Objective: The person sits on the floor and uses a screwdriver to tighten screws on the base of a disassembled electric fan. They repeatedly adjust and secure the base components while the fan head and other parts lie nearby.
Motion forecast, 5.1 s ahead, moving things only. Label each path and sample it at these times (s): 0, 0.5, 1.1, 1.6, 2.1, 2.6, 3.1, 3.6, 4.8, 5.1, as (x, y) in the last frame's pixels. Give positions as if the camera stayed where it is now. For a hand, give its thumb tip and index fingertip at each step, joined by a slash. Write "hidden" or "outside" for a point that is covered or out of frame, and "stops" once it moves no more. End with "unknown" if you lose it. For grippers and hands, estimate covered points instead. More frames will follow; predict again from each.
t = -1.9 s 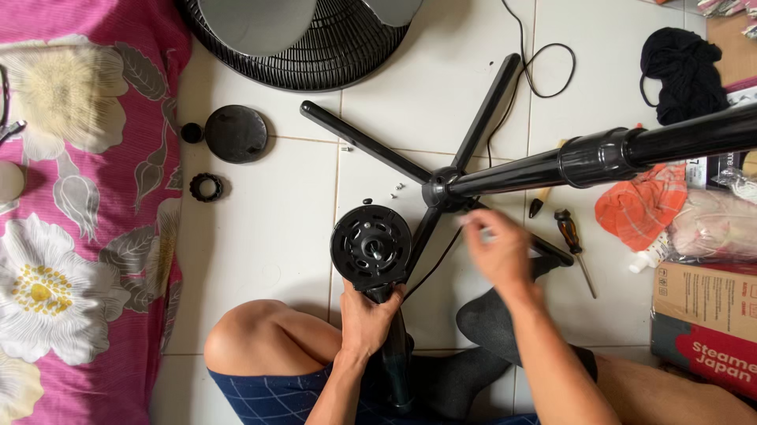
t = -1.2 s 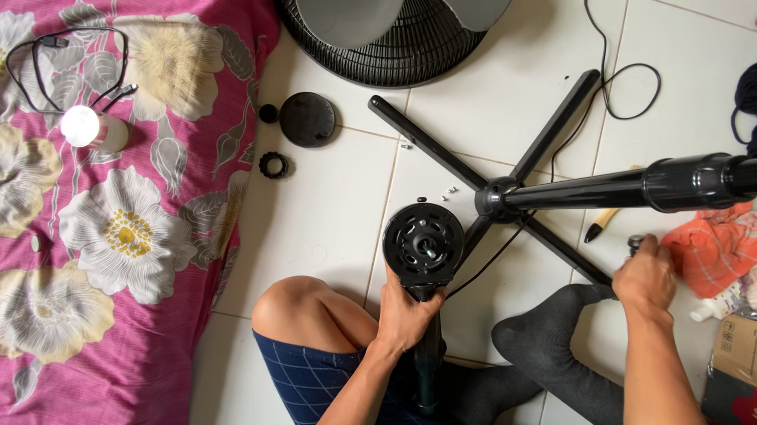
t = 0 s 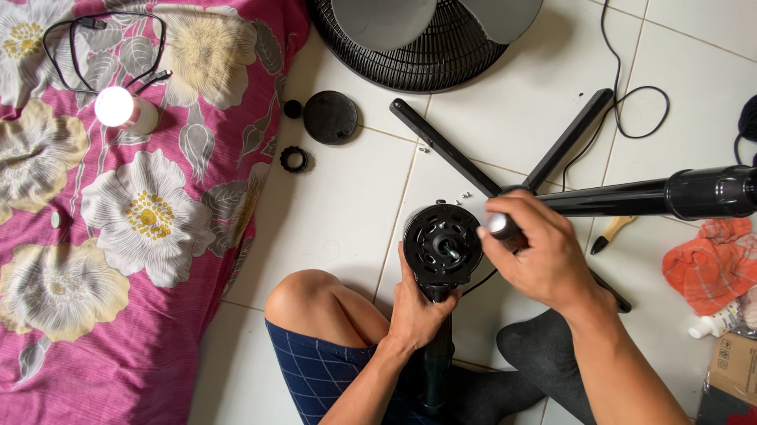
black and orange screwdriver: (506, 233) (460, 218) (474, 217) (473, 215) (468, 233) (463, 232) (460, 228) (449, 226) (434, 225) (430, 225)
left hand: (454, 291)/(392, 238) (453, 291)/(391, 239) (453, 291)/(393, 237) (454, 289)/(391, 237) (455, 290)/(392, 237) (455, 291)/(396, 238) (455, 292)/(397, 236) (456, 292)/(398, 236) (456, 294)/(401, 233) (456, 294)/(408, 230)
right hand: (485, 234)/(493, 212) (443, 224)/(445, 200) (452, 223)/(458, 205) (452, 219)/(456, 203) (456, 240)/(438, 215) (453, 238)/(441, 216) (445, 235)/(437, 218) (447, 240)/(432, 214) (450, 223)/(433, 212) (447, 221)/(431, 212)

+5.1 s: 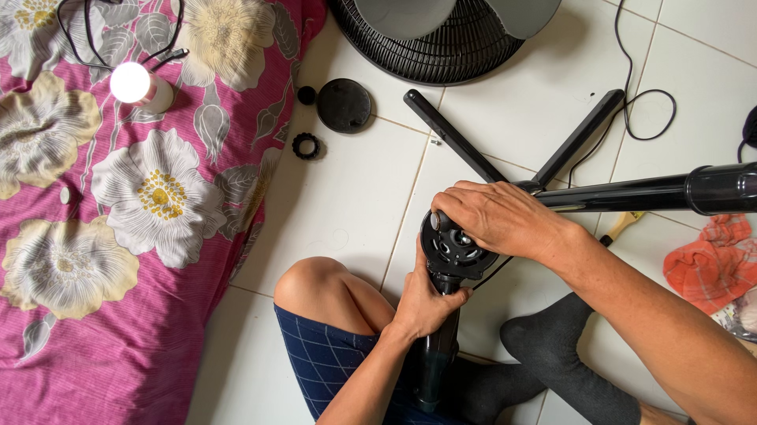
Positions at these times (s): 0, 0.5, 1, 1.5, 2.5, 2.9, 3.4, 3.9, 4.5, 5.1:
black and orange screwdriver: (450, 218) (456, 220) (471, 217) (459, 207) (507, 200) (491, 215) (474, 216) (472, 218) (479, 210) (478, 207)
left hand: (467, 292)/(419, 227) (464, 292)/(398, 235) (464, 290)/(413, 223) (463, 287)/(406, 227) (463, 289)/(409, 230) (463, 288)/(406, 231) stops
right hand: (462, 217)/(447, 207) (465, 216)/(454, 211) (471, 226)/(476, 209) (459, 213)/(464, 203) (477, 192)/(492, 186) (472, 224)/(475, 206) (469, 229)/(472, 209) (464, 228)/(471, 210) (473, 222)/(473, 205) (468, 216)/(472, 203)

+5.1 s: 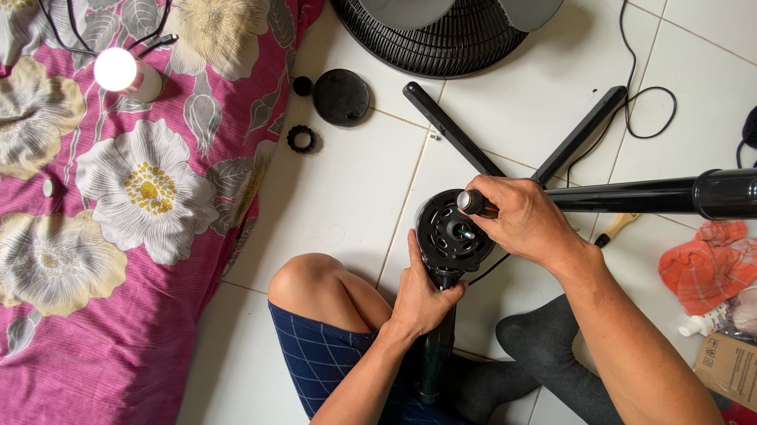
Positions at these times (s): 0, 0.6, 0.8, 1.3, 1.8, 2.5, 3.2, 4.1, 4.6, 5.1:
black and orange screwdriver: (477, 204) (538, 192) (538, 208) (575, 252) (545, 231) (539, 224) (526, 230) (526, 239) (524, 232) (522, 228)
right hand: (467, 213)/(471, 200) (519, 202)/(527, 175) (512, 220)/(530, 187) (576, 262)/(623, 210) (531, 245)/(579, 202) (526, 237)/(571, 196) (520, 248)/(552, 197) (507, 247)/(543, 227) (522, 249)/(546, 218) (500, 238)/(534, 200)

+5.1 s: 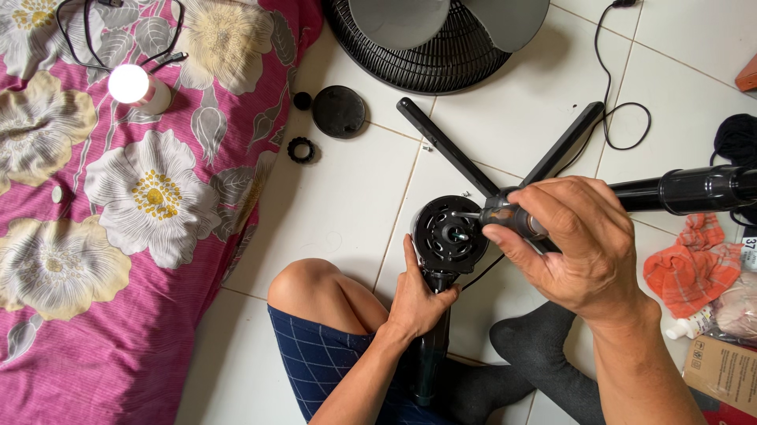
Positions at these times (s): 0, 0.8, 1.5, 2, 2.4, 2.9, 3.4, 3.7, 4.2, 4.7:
black and orange screwdriver: (502, 218) (498, 219) (496, 215) (492, 205) (490, 197) stops
right hand: (483, 230)/(510, 191) (482, 234)/(506, 191) (488, 225)/(507, 191) (488, 216)/(499, 171) (483, 210)/(493, 165) (481, 213)/(495, 170) (486, 206)/(500, 170) (481, 218)/(493, 179) (473, 205)/(488, 173) (471, 206)/(490, 164)

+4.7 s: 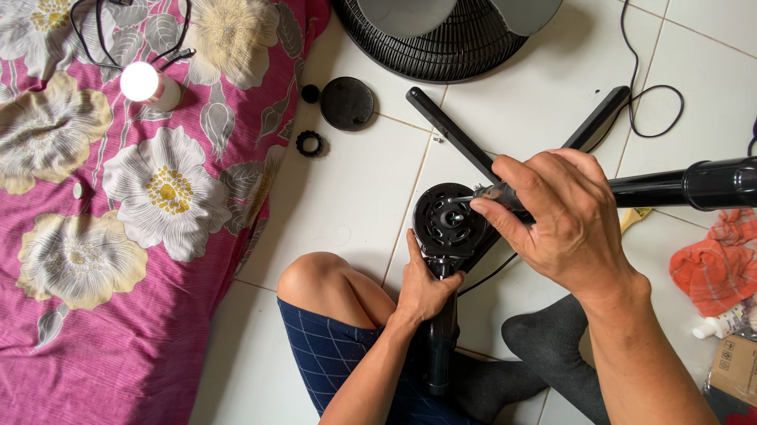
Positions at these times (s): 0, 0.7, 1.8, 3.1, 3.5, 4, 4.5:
black and orange screwdriver: (493, 196) (492, 194) (535, 338) (516, 254) (507, 245) (502, 231) (502, 229)
black fan motor housing with neck: (450, 221) (453, 221) (459, 250) (453, 230) stops
left hand: (459, 276)/(399, 231) (461, 276)/(402, 231) (475, 290)/(465, 266) (466, 274)/(398, 230) stops
right hand: (478, 203)/(497, 161) (481, 201)/(496, 159) (560, 388)/(567, 345) (512, 281)/(557, 247) (505, 266)/(535, 222) (495, 246)/(517, 203) (488, 245)/(517, 198)

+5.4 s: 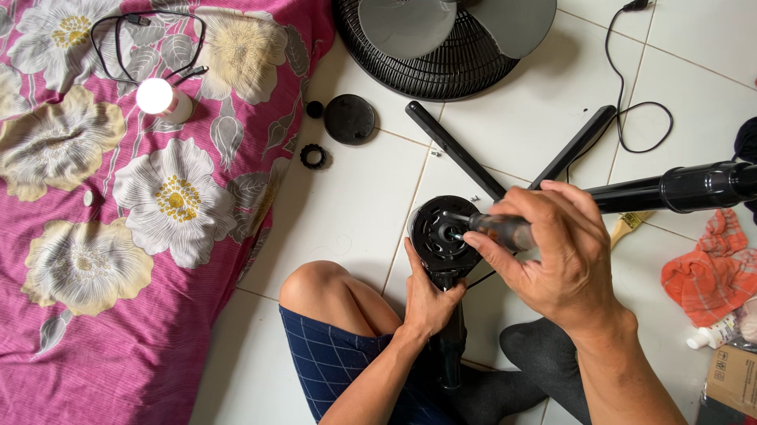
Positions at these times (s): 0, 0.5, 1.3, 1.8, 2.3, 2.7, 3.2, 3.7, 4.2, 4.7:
black and orange screwdriver: (486, 224) (487, 222) (480, 216) (483, 218) (518, 187) (501, 133) (498, 128) stops
black fan motor housing with neck: (447, 235) (446, 233) (443, 232) (441, 232) (436, 232) (428, 229) stops
left hand: (461, 281)/(398, 237) (461, 280)/(396, 237) (459, 280)/(396, 240) (459, 280)/(401, 237) (454, 280)/(398, 231) (454, 274)/(408, 235) (453, 273)/(431, 250) (450, 272)/(428, 251) (450, 270)/(421, 248) (454, 270)/(417, 241)
right hand: (468, 237)/(501, 193) (475, 238)/(506, 186) (475, 234)/(492, 173) (477, 240)/(479, 203) (513, 203)/(543, 171) (490, 151)/(495, 140) (487, 158)/(482, 147) (481, 161)/(481, 140) (476, 164)/(479, 147) (464, 210)/(461, 204)

